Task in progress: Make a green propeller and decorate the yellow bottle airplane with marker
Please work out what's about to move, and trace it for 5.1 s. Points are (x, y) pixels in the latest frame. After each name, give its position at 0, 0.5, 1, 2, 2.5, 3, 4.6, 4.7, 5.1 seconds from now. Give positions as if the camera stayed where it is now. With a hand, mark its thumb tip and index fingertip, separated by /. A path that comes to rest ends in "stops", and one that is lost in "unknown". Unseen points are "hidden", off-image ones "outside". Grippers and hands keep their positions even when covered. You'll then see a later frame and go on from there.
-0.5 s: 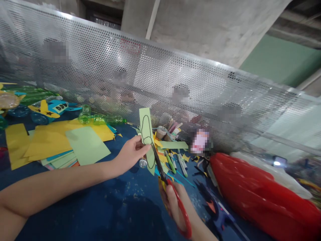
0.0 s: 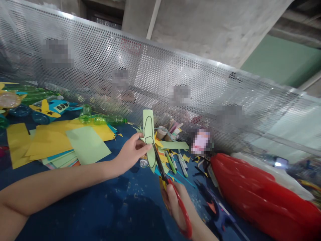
green paper strip with propeller outline: (149, 140) (148, 141) (153, 147) (154, 149) (156, 151) (155, 151) (154, 151) (153, 151) (154, 154)
left hand: (152, 145)/(149, 139) (152, 146)/(149, 139) (156, 154)/(153, 144) (158, 156)/(154, 146) (158, 158)/(154, 148) (159, 158)/(155, 147) (156, 153)/(153, 152) (155, 153)/(152, 153) (158, 156)/(155, 161)

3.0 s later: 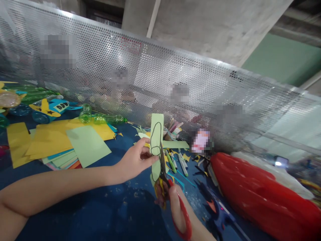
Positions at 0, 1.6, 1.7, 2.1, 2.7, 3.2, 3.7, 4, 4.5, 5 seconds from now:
green paper strip with propeller outline: (155, 150) (154, 150) (153, 151) (154, 153) (155, 156) (156, 157) (156, 157) (156, 157) (155, 157) (154, 156)
left hand: (159, 157)/(155, 147) (156, 153)/(153, 151) (155, 153)/(152, 152) (158, 156)/(155, 160) (158, 159)/(156, 163) (160, 162)/(160, 161) (160, 161)/(158, 163) (160, 161)/(158, 162) (156, 161)/(158, 162) (155, 160)/(158, 159)

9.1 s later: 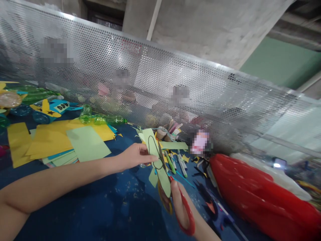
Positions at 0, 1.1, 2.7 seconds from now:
green paper strip with propeller outline: (157, 163) (155, 164) (157, 173)
left hand: (159, 158)/(157, 159) (156, 148)/(155, 148) (157, 156)/(155, 157)
right hand: (170, 177)/(165, 197) (168, 176)/(166, 197) (167, 177)/(153, 196)

